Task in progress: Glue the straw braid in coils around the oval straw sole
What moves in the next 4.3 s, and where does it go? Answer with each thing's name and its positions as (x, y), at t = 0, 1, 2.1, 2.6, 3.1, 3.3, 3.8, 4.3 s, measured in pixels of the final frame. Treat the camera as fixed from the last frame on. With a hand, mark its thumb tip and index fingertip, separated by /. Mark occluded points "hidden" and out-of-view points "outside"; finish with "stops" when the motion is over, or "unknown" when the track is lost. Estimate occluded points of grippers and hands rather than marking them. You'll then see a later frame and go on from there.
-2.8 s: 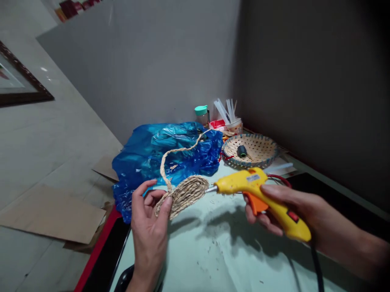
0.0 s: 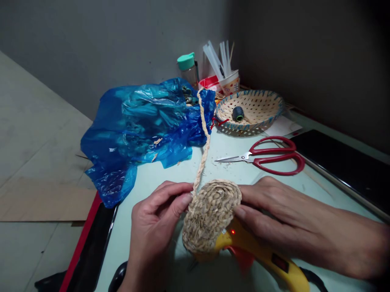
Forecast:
oval straw sole with braid tail: (210, 216) (208, 223) (216, 223) (217, 225) (218, 228) (219, 227) (219, 221) (220, 225)
left hand: (191, 190)/(196, 188) (192, 194)/(196, 197) (201, 201)/(205, 201) (203, 201)/(212, 202) (209, 206)/(217, 206) (211, 210)/(216, 205) (211, 212)/(217, 210) (210, 211)/(213, 206)
right hand: (228, 206)/(240, 231) (230, 223)/(244, 248) (230, 220)/(256, 254) (227, 231)/(246, 257) (230, 205)/(215, 181) (234, 204)/(231, 214) (230, 203)/(222, 205) (226, 210)/(219, 211)

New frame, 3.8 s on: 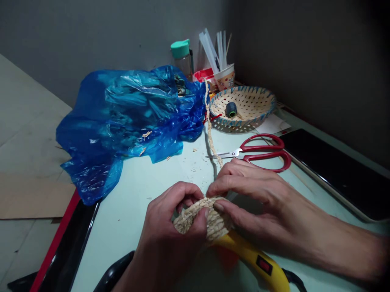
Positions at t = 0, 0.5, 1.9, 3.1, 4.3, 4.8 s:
oval straw sole with braid tail: (206, 219) (206, 223) (201, 181) (166, 197) (176, 195) (183, 203)
left hand: (198, 209)/(204, 207) (197, 208)/(200, 203) (133, 163)/(147, 168) (176, 189)/(171, 174) (192, 190)/(189, 175) (208, 202)/(202, 184)
right hand: (218, 200)/(210, 203) (214, 208)/(207, 209) (234, 165)/(233, 163) (213, 199)/(203, 192) unknown

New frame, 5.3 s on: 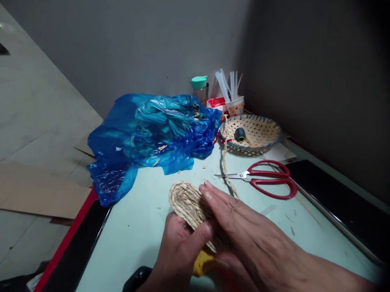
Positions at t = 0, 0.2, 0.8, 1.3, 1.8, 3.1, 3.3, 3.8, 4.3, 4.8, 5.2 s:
oval straw sole with braid tail: (197, 213) (197, 212) (196, 215) (205, 214) (214, 223) (193, 208) (180, 195) (171, 193) (180, 201) (205, 203) (206, 207)
left hand: (225, 219)/(220, 201) (222, 215)/(217, 199) (228, 223)/(229, 222) (226, 224)/(229, 228) (234, 232)/(226, 232) (208, 213)/(207, 209) (198, 198)/(198, 194) (182, 192)/(167, 164) (199, 208)/(170, 167) (172, 190)/(173, 183) (170, 200)/(175, 196)

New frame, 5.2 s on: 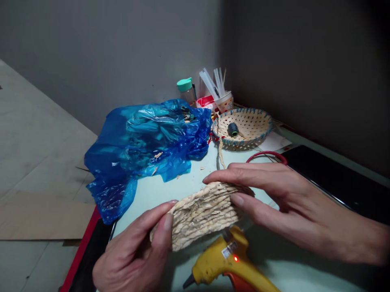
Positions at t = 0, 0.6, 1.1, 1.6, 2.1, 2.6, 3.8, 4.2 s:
oval straw sole with braid tail: (201, 214) (207, 215) (198, 220) (212, 225) (216, 231) (218, 230) (215, 240) (217, 240)
left hand: (166, 211)/(170, 207) (187, 214)/(180, 184) (173, 205)/(176, 206) (186, 215)/(196, 227) (189, 223)/(199, 242) (159, 221)/(170, 238) (166, 204)/(175, 209) unknown
right hand: (233, 190)/(205, 183) (232, 192)/(206, 186) (240, 169)/(242, 187) (212, 228)/(217, 237) (210, 221)/(226, 240) (214, 215)/(231, 233) (219, 215)/(230, 238) (223, 214)/(229, 236)

